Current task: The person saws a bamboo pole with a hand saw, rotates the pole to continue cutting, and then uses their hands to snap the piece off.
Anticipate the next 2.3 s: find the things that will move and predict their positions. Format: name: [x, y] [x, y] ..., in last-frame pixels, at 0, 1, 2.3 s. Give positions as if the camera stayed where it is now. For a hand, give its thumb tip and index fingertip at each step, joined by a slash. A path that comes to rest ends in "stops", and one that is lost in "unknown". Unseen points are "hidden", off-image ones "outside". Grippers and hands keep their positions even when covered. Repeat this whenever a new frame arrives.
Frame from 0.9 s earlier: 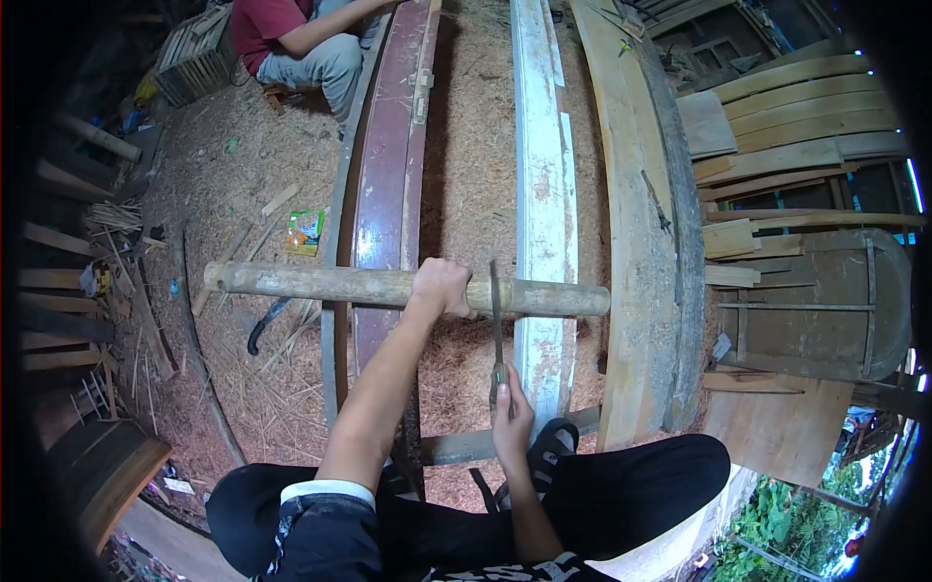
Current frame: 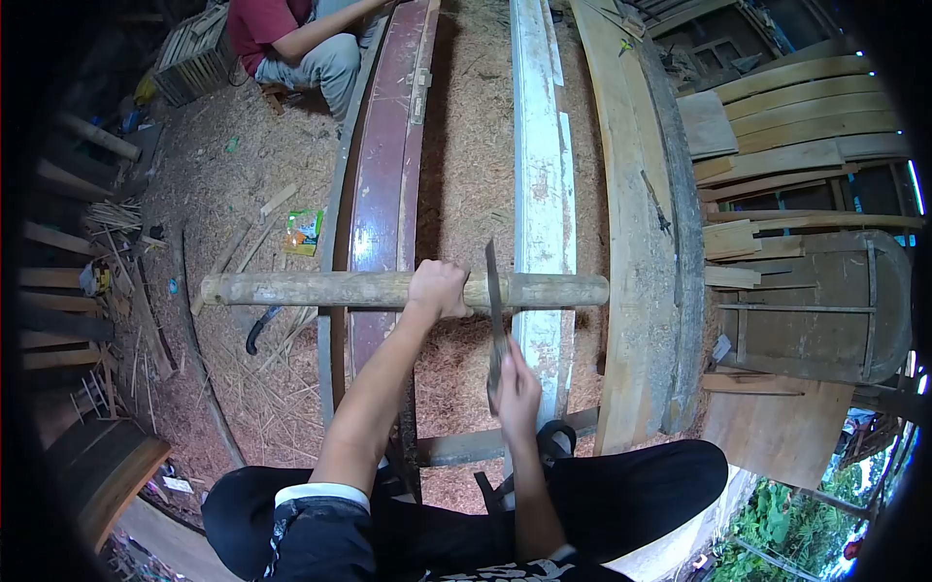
hand saw: [497, 323] [502, 355] [497, 347]
right hand: [504, 351]/[509, 331] [516, 385]/[516, 364] [507, 370]/[511, 348]

